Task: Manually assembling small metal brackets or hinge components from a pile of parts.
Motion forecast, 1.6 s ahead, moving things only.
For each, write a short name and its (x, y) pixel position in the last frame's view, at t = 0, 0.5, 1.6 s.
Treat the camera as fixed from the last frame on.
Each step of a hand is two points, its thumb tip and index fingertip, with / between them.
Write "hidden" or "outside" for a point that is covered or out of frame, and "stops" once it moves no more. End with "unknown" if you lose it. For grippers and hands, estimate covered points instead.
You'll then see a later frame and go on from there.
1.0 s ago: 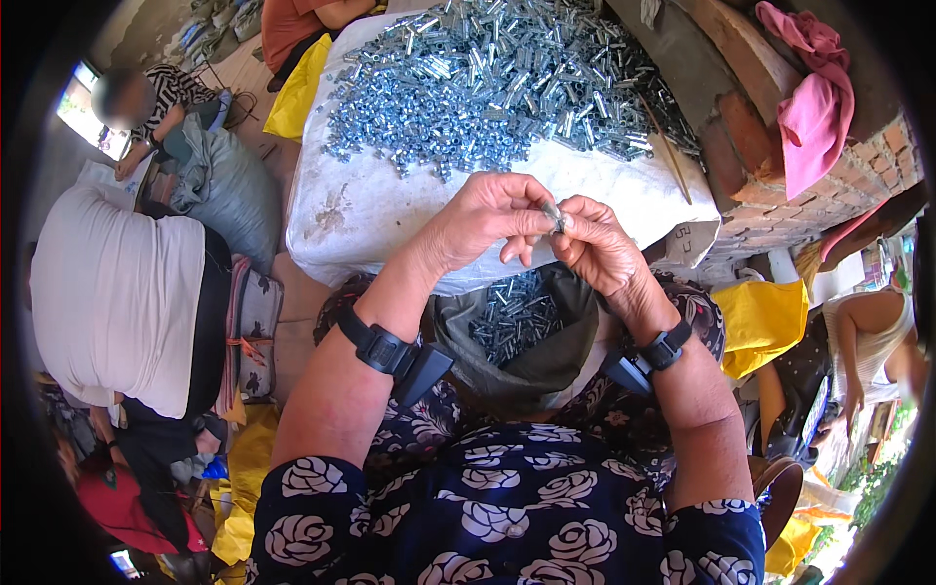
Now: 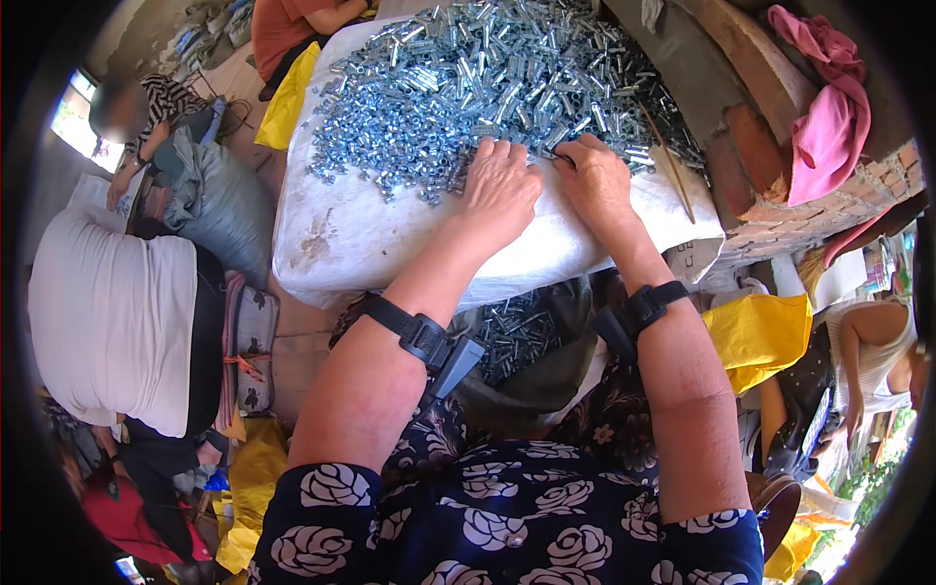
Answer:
small metal sleeve part: (562, 159) (557, 180) (546, 194)
right hand: (564, 163)/(563, 155) (557, 183)/(555, 175) (554, 201)/(545, 187)

